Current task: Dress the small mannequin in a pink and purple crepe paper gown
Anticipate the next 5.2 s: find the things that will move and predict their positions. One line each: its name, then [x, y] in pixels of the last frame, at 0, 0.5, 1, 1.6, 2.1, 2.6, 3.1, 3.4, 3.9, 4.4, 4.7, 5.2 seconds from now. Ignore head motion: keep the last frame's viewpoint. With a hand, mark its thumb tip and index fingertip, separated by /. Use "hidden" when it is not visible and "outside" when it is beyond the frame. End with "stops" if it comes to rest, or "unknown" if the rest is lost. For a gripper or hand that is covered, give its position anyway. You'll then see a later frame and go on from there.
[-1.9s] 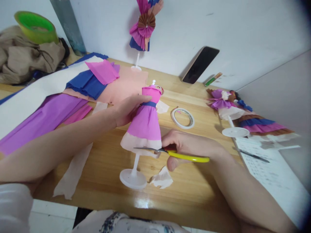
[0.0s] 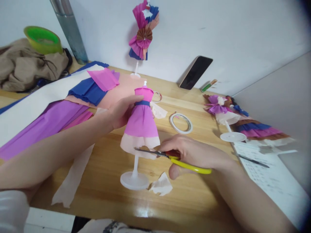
small mannequin in pink and purple paper dress: [141, 124] [141, 123] [140, 123] [141, 124] [141, 125] [140, 125] [139, 124] [139, 124] [134, 116] [133, 118] [136, 119] [136, 119]
yellow and red handled scissors: [168, 156] [170, 153] [166, 153] [165, 153] [165, 154] [163, 156] [162, 155] [163, 157] [176, 153] [177, 147] [171, 147] [169, 148]
left hand: [145, 96]/[149, 106] [144, 93]/[152, 107] [145, 93]/[151, 107] [146, 96]/[154, 110] [147, 98]/[153, 111] [146, 99]/[151, 111] [145, 99]/[150, 109] [145, 98]/[150, 110] [137, 89]/[146, 100] [139, 95]/[144, 105] [142, 96]/[147, 106] [143, 97]/[148, 106]
right hand: [166, 182]/[166, 167] [172, 177]/[159, 164] [167, 174]/[157, 165] [169, 177]/[156, 163] [165, 175]/[158, 165] [154, 175]/[174, 161] [154, 175]/[167, 163] [154, 178]/[156, 161] [171, 176]/[182, 160] [167, 162]/[191, 152] [163, 163]/[183, 155] [162, 164]/[178, 155]

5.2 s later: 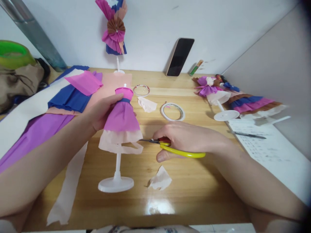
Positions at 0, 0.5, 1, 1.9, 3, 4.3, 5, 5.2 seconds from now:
small mannequin in pink and purple paper dress: [122, 119] [124, 121] [126, 123] [123, 123] [124, 125] [124, 124] stops
yellow and red handled scissors: [160, 142] [157, 145] [155, 146] [156, 147] [158, 149] [155, 151] [156, 155] [158, 152]
left hand: [125, 96]/[132, 103] [126, 98]/[134, 106] [131, 101]/[138, 110] [128, 100]/[135, 110] [129, 103]/[139, 112] [128, 100]/[139, 109] stops
right hand: [155, 161]/[170, 148] [148, 162]/[165, 153] [146, 159]/[164, 155] [147, 163]/[168, 154] [149, 164]/[172, 156] [147, 165]/[164, 159] [159, 160]/[167, 162] [157, 159]/[168, 158]

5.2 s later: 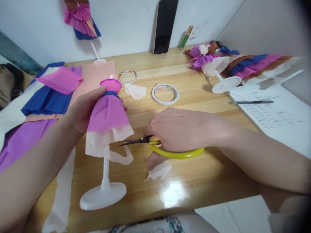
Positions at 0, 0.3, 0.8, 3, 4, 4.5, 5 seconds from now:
yellow and red handled scissors: [150, 140] [146, 138] [148, 139] [146, 137] [145, 134] [145, 138] [143, 135]
right hand: [148, 149]/[162, 145] [141, 149]/[152, 141] [146, 147]/[154, 141] [140, 145]/[152, 140] [141, 143]/[150, 138] [146, 142]/[153, 140] [135, 147]/[150, 137]

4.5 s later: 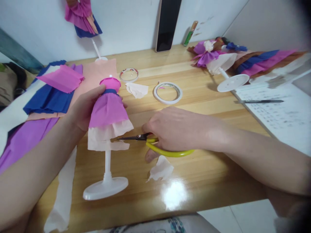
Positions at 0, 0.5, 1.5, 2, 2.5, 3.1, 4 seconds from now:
small mannequin in pink and purple paper dress: [109, 113] [110, 114] [94, 100] [87, 87] [74, 66] [120, 104] [113, 104]
yellow and red handled scissors: [147, 138] [145, 135] [148, 129] [135, 102] [153, 85] [183, 59] [178, 81]
left hand: [104, 86]/[120, 96] [106, 88]/[122, 98] [77, 71]/[94, 75] unknown
right hand: [148, 142]/[154, 140] [137, 147]/[152, 137] [153, 132]/[151, 133] [122, 101]/[133, 108] [136, 90]/[143, 92] [162, 66]/[171, 64] [165, 99]/[154, 89]

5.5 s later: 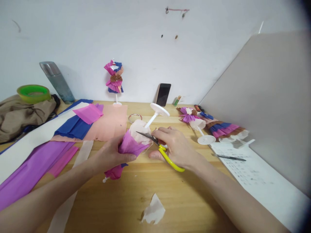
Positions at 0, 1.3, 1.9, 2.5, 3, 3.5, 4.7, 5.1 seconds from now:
small mannequin in pink and purple paper dress: [131, 145] [129, 142] [125, 136] [119, 131] [123, 135] [124, 136] [123, 130] [122, 130]
yellow and red handled scissors: [159, 144] [163, 145] [160, 147] [161, 143] [156, 146] [153, 148] [153, 146] [150, 148]
left hand: [137, 156]/[132, 147] [135, 152]/[130, 146] [131, 145]/[126, 142] [124, 137]/[120, 136] [127, 143]/[124, 139] [126, 139]/[125, 136] [119, 136]/[119, 131] [119, 136]/[119, 128]
right hand: [146, 153]/[154, 144] [152, 150]/[162, 151] [146, 155]/[157, 150] [149, 149]/[159, 149] [142, 151]/[151, 147] [140, 151]/[146, 148] [141, 147]/[152, 155] [141, 152]/[146, 155]

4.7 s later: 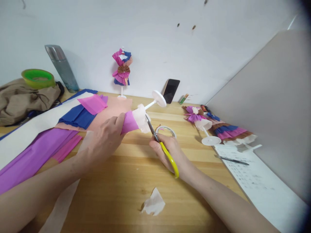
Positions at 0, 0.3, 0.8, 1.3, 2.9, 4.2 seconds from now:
left hand: [124, 129]/[124, 123] [123, 128]/[124, 121] [119, 130]/[126, 120] [117, 129]/[125, 119] [117, 127]/[126, 117] [118, 126]/[126, 119]
right hand: [147, 141]/[157, 150] [148, 147]/[151, 150] [148, 144]/[152, 146] [149, 144]/[150, 149] [153, 138]/[154, 153] [151, 142]/[150, 152]

